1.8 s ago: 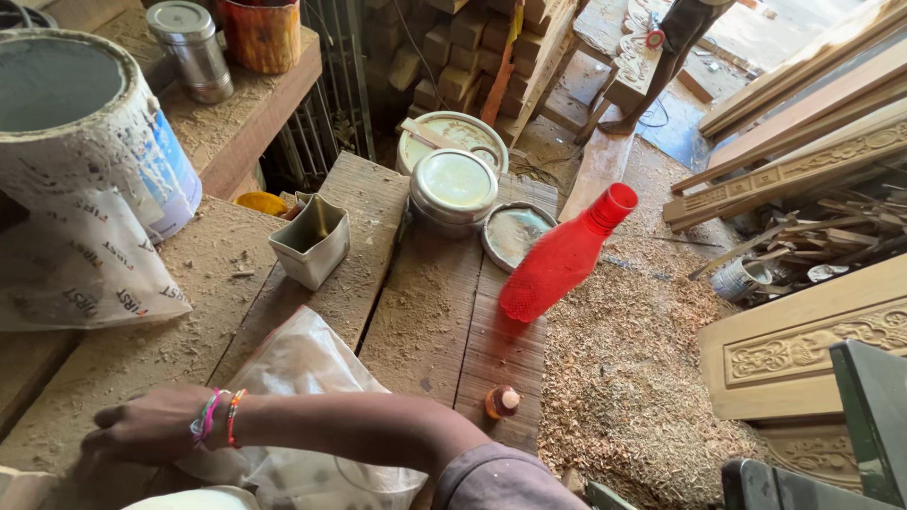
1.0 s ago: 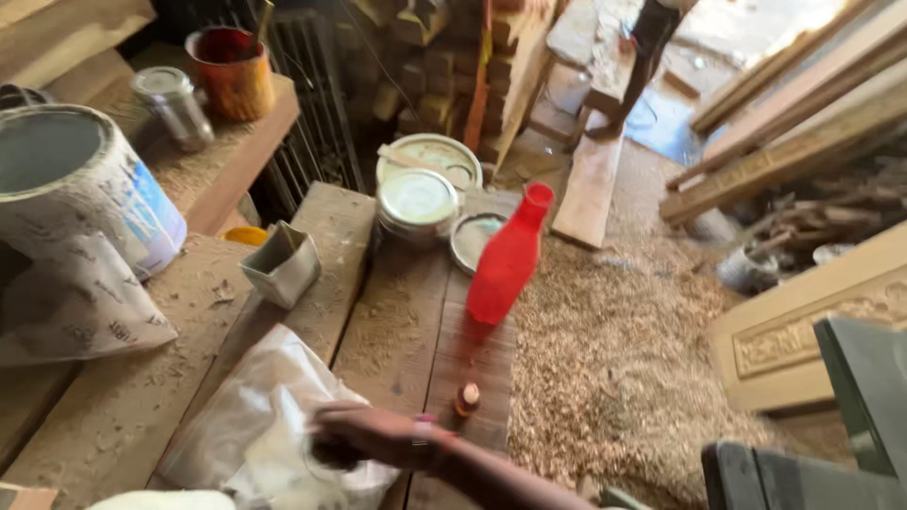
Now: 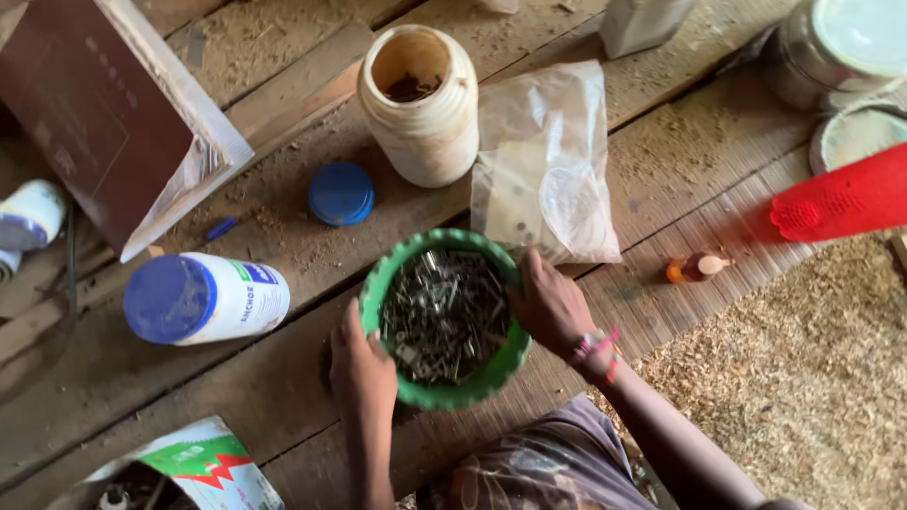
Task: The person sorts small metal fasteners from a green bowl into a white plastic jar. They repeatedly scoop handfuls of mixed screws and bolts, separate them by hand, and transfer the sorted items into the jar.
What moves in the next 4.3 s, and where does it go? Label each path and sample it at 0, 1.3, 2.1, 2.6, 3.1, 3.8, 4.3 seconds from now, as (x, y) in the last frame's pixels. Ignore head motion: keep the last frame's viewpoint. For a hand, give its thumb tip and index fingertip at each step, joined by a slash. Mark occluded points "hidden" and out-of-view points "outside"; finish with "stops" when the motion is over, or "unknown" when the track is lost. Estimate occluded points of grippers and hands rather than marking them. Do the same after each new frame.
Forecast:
green plastic bowl: (445, 319) (478, 332) (478, 332) (418, 408) (357, 428) (362, 346) (345, 332)
white plastic jar: (419, 106) (419, 106) (419, 106) (419, 106) (419, 106) (370, 116) (333, 182)
left hand: (372, 337)/(352, 304) (448, 226)/(461, 218) (481, 324)/(474, 311) (437, 354)/(405, 329) (377, 381)/(327, 375) (379, 337)/(359, 331) (445, 290)/(403, 271)
right hand: (510, 281)/(527, 269) (535, 328)/(536, 321) (515, 313)/(511, 331) (568, 187)/(536, 199) outside (403, 146)/(414, 103) (469, 177)/(468, 148)

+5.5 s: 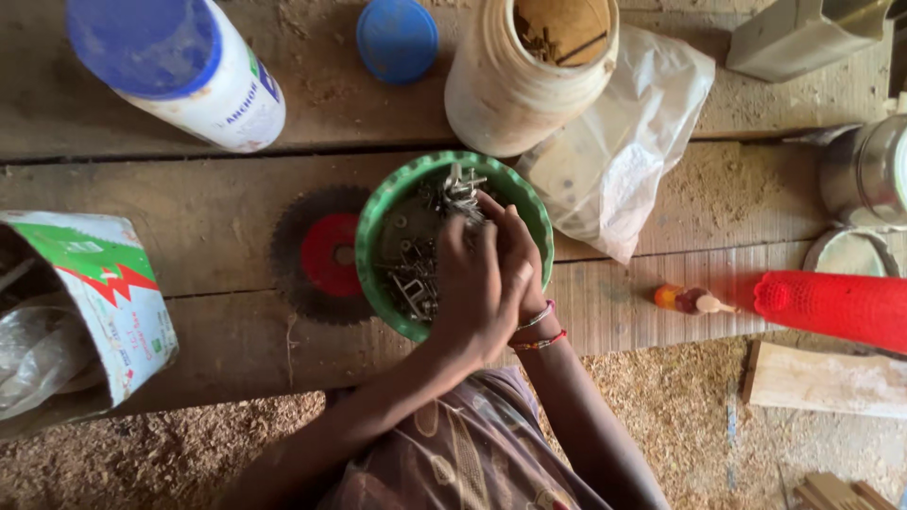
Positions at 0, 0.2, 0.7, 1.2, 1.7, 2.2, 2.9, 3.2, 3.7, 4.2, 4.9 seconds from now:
green plastic bowl: (451, 248) (451, 248) (451, 248) (451, 248) (451, 248) (451, 248) (451, 248) (449, 246) (454, 239) (455, 242) (477, 253)
handful of metal fasteners: (463, 198) (481, 219) (511, 232) (590, 224) (655, 7) hidden hidden hidden hidden hidden hidden
left hand: (524, 262)/(491, 221) (533, 279)/(518, 248) (406, 184)/(425, 185) (445, 82)/(475, 50) outside outside (354, 198)/(367, 192) (369, 197)/(379, 169) (372, 196)/(384, 170) (373, 197)/(380, 173) (414, 212)/(446, 196)
right hand: (515, 213)/(478, 197) (521, 206)/(493, 204) (534, 197)/(520, 200) (627, 186)/(621, 163) outside (643, 32)/(678, 1) (433, 309)/(409, 237) (430, 314)/(390, 260) (431, 281)/(414, 236) (455, 266)/(449, 229) (519, 194)/(476, 212)

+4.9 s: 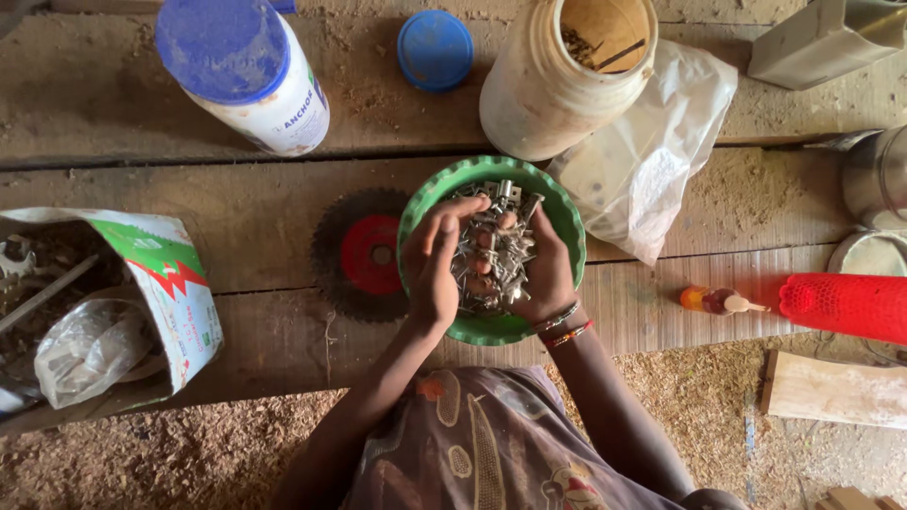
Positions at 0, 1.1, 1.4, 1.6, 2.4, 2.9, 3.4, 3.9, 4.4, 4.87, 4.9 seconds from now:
handful of metal fasteners: (499, 252) (741, 5) (691, 8) (673, 20) hidden hidden hidden hidden hidden hidden hidden
long dark bolt: hidden outside outside outside (656, 40) (635, 59) (616, 50) (601, 43) (587, 36) hidden hidden
left hand: (447, 220)/(474, 204) outside outside outside outside (550, 44)/(564, 19) (573, 35)/outside (568, 29)/outside (574, 28)/outside (440, 109)/(457, 93) (431, 127)/(446, 113)
right hand: (541, 201)/(502, 219) outside outside outside outside (688, 75)/(689, 50) (614, 47)/(622, 46) (616, 58)/(621, 64) (592, 43)/(609, 41) (656, 71)/(646, 61) (654, 99)/(645, 91)

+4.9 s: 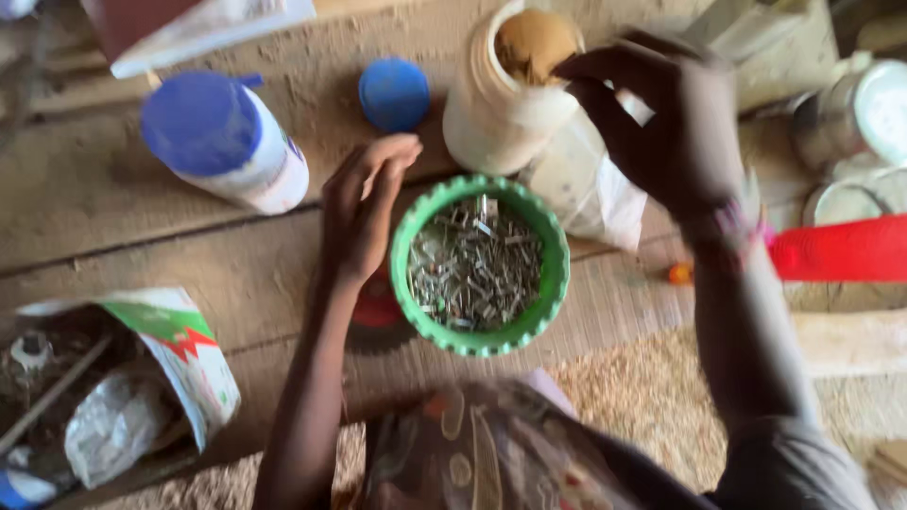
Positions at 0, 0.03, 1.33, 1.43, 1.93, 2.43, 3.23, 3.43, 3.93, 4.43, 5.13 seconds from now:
green plastic bowl: (479, 265) (479, 265) (477, 267) (478, 265) (483, 274) (492, 272) (491, 279) (491, 279) (491, 279) (491, 279) (479, 281)
handful of metal fasteners: hidden hidden hidden hidden hidden (511, 266) (628, 150) (665, 15) (586, 32) hidden hidden
left hand: (397, 167)/(412, 148) (393, 184)/(406, 167) (396, 236)/(397, 214) (395, 237)/(400, 216) (397, 237)/(405, 217) (407, 237)/(404, 225) (477, 94)/(482, 60) (502, 26)/outside (564, 16)/(567, 5) outside (432, 221)/(432, 212)
right hand: (581, 103)/(571, 96) (585, 127)/(576, 121) (464, 327)/(446, 240) (469, 337)/(427, 252) (463, 313)/(441, 257) (498, 282)/(483, 246) (667, 116)/(640, 99) outside outside outside (450, 275)/(449, 238)

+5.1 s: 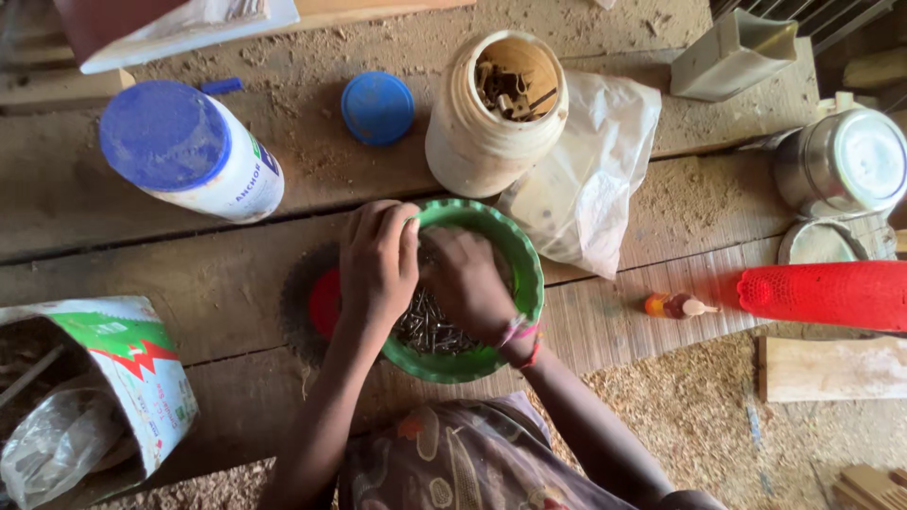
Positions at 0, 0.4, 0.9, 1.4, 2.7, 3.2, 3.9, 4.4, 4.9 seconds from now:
green plastic bowl: (455, 289) (446, 284) (461, 306) (454, 297) (460, 306) (455, 283) (449, 273) stops
left hand: (411, 226)/(412, 216) (373, 232)/(373, 215) (378, 256)/(382, 239) (374, 256)/(372, 245) (378, 254)/(376, 246) (370, 251)/(370, 238) (364, 272)/(354, 255) stops
right hand: (428, 280)/(429, 243) (404, 295)/(398, 266) (630, 112)/(632, 99) (571, 26)/(577, 25) (593, 46)/(588, 42) (624, 83)/(599, 88) (420, 319)/(412, 301) (416, 297)/(408, 275) (442, 289)/(438, 264)

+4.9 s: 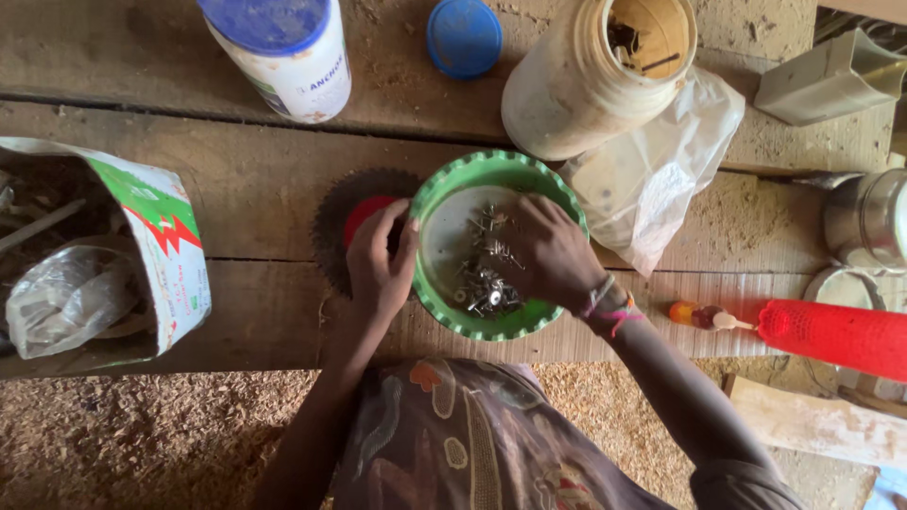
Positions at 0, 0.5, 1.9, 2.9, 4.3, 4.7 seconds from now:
green plastic bowl: (497, 245) (495, 239) (499, 236) (506, 247) (534, 280) (534, 280)
handful of metal fasteners: hidden hidden (487, 254) (494, 266) (757, 42) (695, 52)
left hand: (415, 223)/(408, 204) (414, 220)/(402, 203) (420, 218)/(408, 202) (427, 225)/(413, 209) outside outside
right hand: (490, 262)/(492, 235) (512, 280)/(521, 225) (476, 280)/(461, 245) (525, 232)/(499, 250) outside outside

